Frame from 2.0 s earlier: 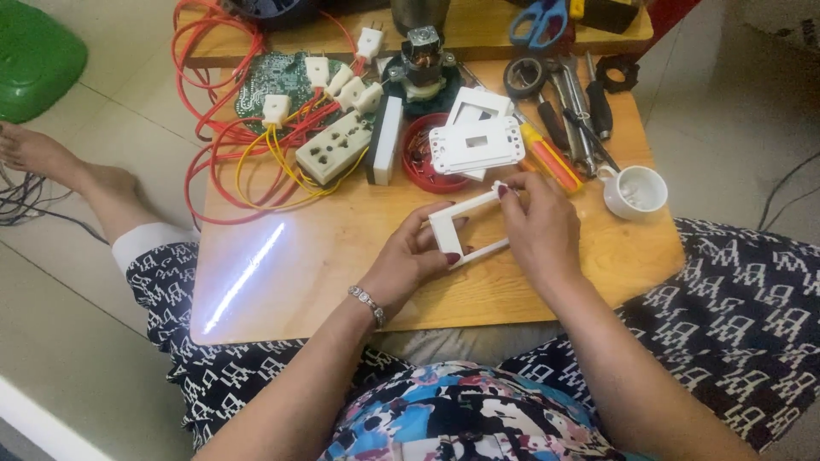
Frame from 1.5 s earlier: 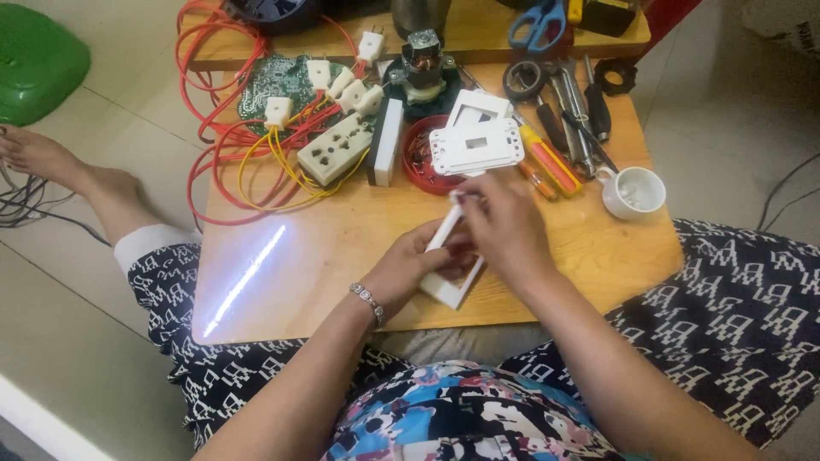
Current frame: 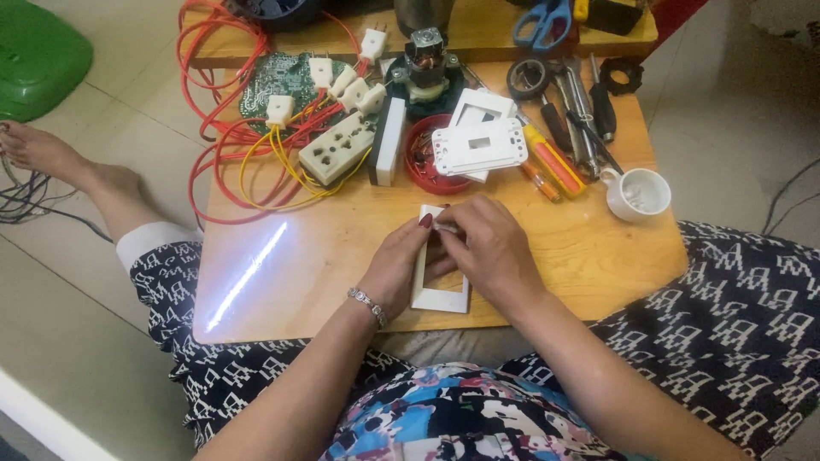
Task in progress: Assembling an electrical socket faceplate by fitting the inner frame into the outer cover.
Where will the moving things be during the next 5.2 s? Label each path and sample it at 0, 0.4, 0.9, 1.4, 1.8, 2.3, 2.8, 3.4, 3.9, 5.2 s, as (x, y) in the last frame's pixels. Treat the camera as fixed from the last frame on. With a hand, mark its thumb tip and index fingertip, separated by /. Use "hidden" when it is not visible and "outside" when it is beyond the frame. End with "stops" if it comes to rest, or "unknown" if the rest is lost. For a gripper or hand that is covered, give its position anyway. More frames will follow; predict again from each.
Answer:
white rectangular faceplate cover: (442, 260) (451, 260) (460, 257) (462, 248) (475, 253) (473, 259) (472, 267) (474, 270) stops
small white cotton wad: (442, 227) (451, 227) (464, 225) (460, 223) (475, 200) (435, 222) hidden hidden (466, 211) hidden
left hand: (430, 217)/(449, 218) (438, 224)/(451, 218) (443, 223)/(440, 208) (445, 229)/(442, 203) (454, 235)/(449, 207) (450, 244)/(446, 216) (448, 247)/(429, 208) (448, 250)/(421, 206) (448, 252)/(417, 200) (451, 251)/(419, 196)
right hand: (442, 232)/(439, 221) (448, 234)/(452, 221) (460, 230)/(460, 219) (458, 229)/(455, 217) (481, 208)/(477, 195) (447, 225)/(438, 218) (452, 224)/(445, 220) (457, 225)/(452, 216) (468, 216)/(468, 213) (468, 220)/(466, 217)

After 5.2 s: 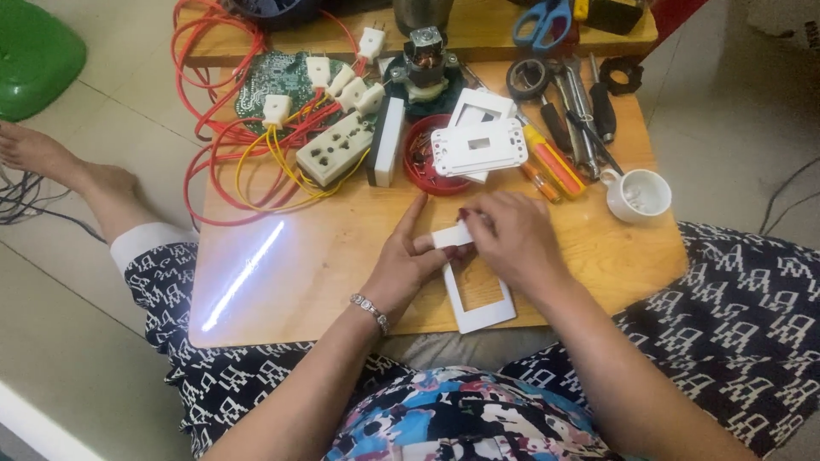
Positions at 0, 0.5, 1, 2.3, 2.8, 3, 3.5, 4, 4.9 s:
left hand: (452, 252)/(420, 196) (448, 256)/(424, 198) (452, 253)/(422, 196) (449, 252)/(417, 197) (450, 255)/(418, 195) (453, 253)/(419, 197) (451, 255)/(418, 196) (447, 247)/(418, 200) (435, 223)/(442, 211)
right hand: (469, 221)/(467, 217) (430, 231)/(435, 232) (473, 218)/(477, 221) (468, 219)/(468, 218) (438, 231)/(439, 230) (465, 221)/(467, 225) (437, 230)/(438, 231) (485, 219)/(475, 206) (468, 224)/(470, 217)

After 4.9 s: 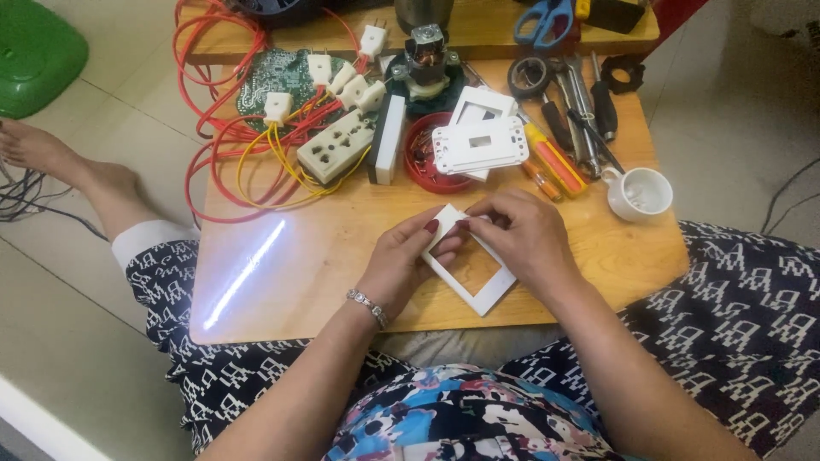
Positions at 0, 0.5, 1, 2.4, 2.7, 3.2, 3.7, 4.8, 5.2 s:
left hand: (434, 223)/(441, 211) (431, 225)/(430, 198) (435, 229)/(428, 201) (428, 228)/(431, 206) (435, 229)/(437, 207) stops

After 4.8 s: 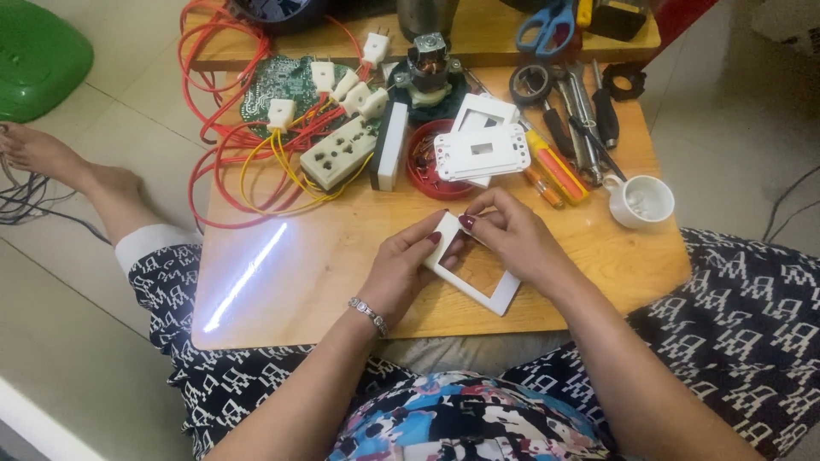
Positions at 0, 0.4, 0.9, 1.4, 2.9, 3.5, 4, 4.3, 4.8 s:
white rectangular faceplate cover: (475, 262) (475, 262) (471, 260) (472, 260) (471, 259) (468, 257) (467, 245) (478, 244) (476, 242)
small white cotton wad: (463, 218) (461, 220) (454, 218) (450, 214) (447, 220) (455, 230) (472, 228) (490, 224) hidden
left hand: (439, 236)/(444, 213) (439, 235)/(443, 212) (438, 233)/(440, 211) (438, 235)/(441, 213) (435, 234)/(437, 212) (432, 233)/(435, 211) (428, 228)/(428, 206) (447, 251)/(427, 203) (449, 242)/(442, 212)
right hand: (470, 228)/(466, 215) (470, 229)/(465, 219) (470, 223)/(453, 215) (464, 222)/(451, 208) (467, 229)/(452, 220) (474, 236)/(460, 231) (483, 234)/(473, 228) (505, 230)/(490, 226) (487, 224)/(476, 216)

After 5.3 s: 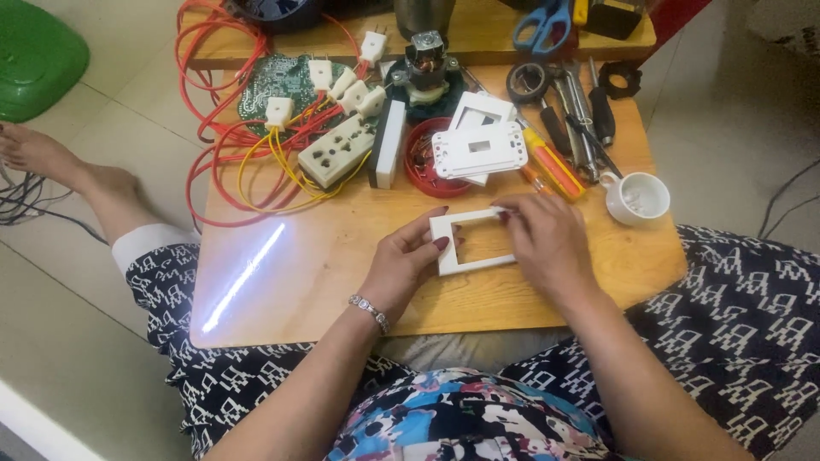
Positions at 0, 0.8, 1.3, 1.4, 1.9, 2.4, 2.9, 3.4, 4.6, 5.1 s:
white rectangular faceplate cover: (478, 239) (482, 243) (487, 245) (486, 245) (483, 242) (495, 270) (481, 265) (480, 263) (470, 237) (474, 243)
small white cotton wad: hidden hidden hidden hidden (521, 201) hidden hidden hidden (479, 184) (466, 188)
left hand: (447, 242)/(442, 208) (449, 244)/(441, 209) (445, 254)/(427, 206) (448, 253)/(425, 205) (449, 251)/(434, 201) (461, 260)/(469, 246) (460, 250)/(455, 224) (456, 248)/(449, 220) (447, 238)/(432, 204) (449, 245)/(437, 207)
right hand: (508, 220)/(495, 208) (508, 213)/(506, 207) (444, 223)/(444, 219) (451, 221)/(451, 215) (523, 206)/(521, 201) (471, 219)/(456, 210) (475, 225)/(472, 219) (475, 228)/(473, 215) (485, 196)/(484, 185) (468, 195)/(471, 188)

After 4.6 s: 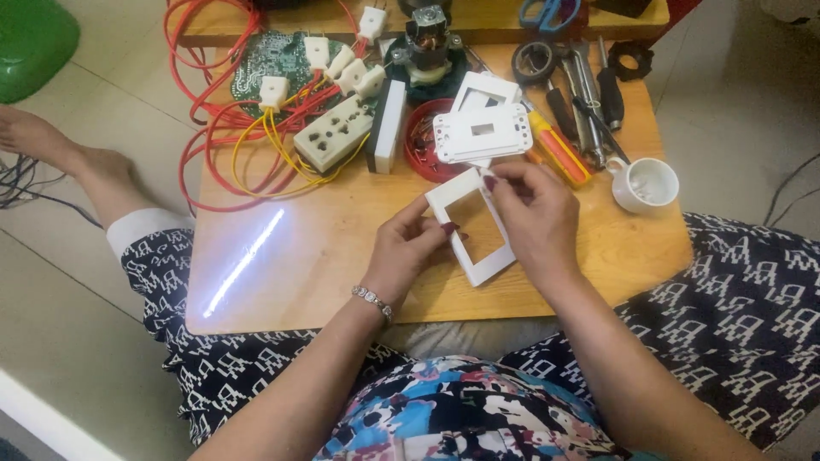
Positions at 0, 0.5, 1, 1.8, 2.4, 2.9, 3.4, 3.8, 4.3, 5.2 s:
white rectangular faceplate cover: (475, 227) (479, 233) (477, 235) (473, 236) (475, 237) (478, 239) (483, 234) (483, 227) (463, 202) (473, 208)
small white cotton wad: (486, 173) (472, 176) (464, 182) (462, 188) (487, 200) (465, 213) (447, 199) (487, 193) (507, 164) (521, 163)
left hand: (452, 227)/(437, 193) (454, 235)/(441, 196) (454, 236)/(443, 199) (451, 237)/(439, 200) (465, 243)/(446, 199) (456, 228)/(452, 210) (456, 234)/(451, 214) (456, 225)/(451, 207) (437, 211)/(423, 201) (453, 223)/(448, 196)
right hand: (492, 185)/(491, 174) (475, 184)/(478, 176) (473, 189)/(470, 178) (474, 201)/(462, 186) (487, 216)/(480, 195) (481, 223)/(469, 208) (461, 211)/(450, 197) (506, 207)/(491, 193) (522, 176)/(512, 162) (525, 177)/(528, 158)

